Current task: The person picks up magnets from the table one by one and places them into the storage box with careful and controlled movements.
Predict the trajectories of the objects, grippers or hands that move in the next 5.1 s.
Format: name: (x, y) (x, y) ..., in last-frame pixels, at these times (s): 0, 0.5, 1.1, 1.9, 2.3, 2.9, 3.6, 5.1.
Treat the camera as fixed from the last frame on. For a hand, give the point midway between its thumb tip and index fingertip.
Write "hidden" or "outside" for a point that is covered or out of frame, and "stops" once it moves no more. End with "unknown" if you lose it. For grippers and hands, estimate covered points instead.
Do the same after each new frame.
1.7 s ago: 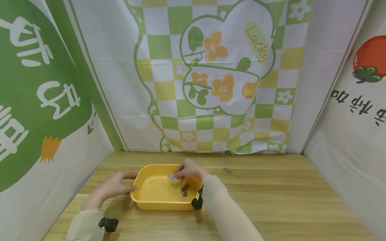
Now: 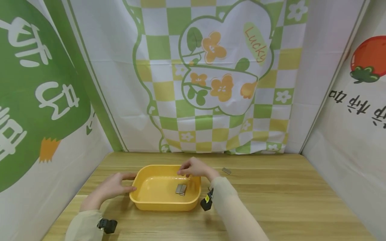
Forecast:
right hand: (173, 172) (178, 170) (184, 169) (196, 171) (200, 174) (206, 179) (212, 186) (218, 201)

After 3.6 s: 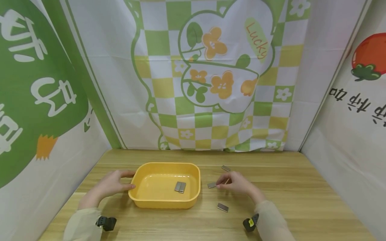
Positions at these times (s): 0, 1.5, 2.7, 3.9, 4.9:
right hand: (211, 184) (217, 199) (218, 204) stops

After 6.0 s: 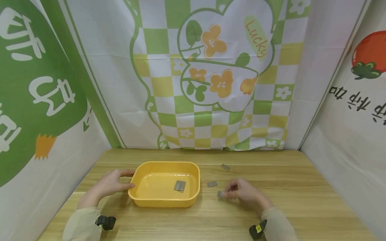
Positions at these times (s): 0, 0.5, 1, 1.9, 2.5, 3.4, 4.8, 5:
small silver rectangular magnet: (222, 195) (220, 189) (219, 185) (214, 177) (207, 174) (202, 170) (191, 168) (189, 168)
right hand: (219, 193) (217, 188) (216, 185) (212, 178) (205, 174) (200, 169) (189, 167) (187, 167)

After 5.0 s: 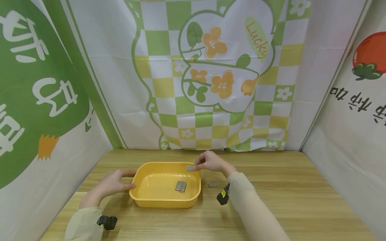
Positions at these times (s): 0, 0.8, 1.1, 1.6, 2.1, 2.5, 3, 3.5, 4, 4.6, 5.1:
small silver rectangular magnet: (190, 168) (184, 169) (182, 169) (177, 171) (175, 175) (173, 177) (170, 177) (171, 179) (177, 186) stops
right hand: (188, 168) (182, 168) (180, 168) (176, 170) (173, 172) (172, 174) (168, 174) (170, 176) (170, 175) (172, 171) (176, 168)

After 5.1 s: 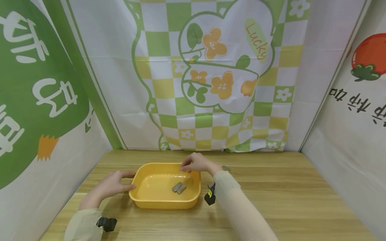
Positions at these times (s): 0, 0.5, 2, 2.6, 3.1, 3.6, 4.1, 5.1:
right hand: (176, 168) (181, 165) (198, 167) (203, 171) (205, 175) (207, 180) (208, 182) (208, 184)

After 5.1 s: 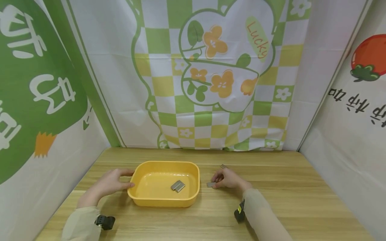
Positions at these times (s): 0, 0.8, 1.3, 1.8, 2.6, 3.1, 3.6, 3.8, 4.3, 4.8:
small silver rectangular magnet: (211, 184) (212, 184) (211, 183) (211, 183) (212, 181) (212, 180) (212, 180) (212, 179) (212, 177) (210, 173)
right hand: (207, 182) (207, 182) (207, 183) (208, 182) (208, 180) (209, 179) (209, 178) (209, 177) (209, 176) (207, 172)

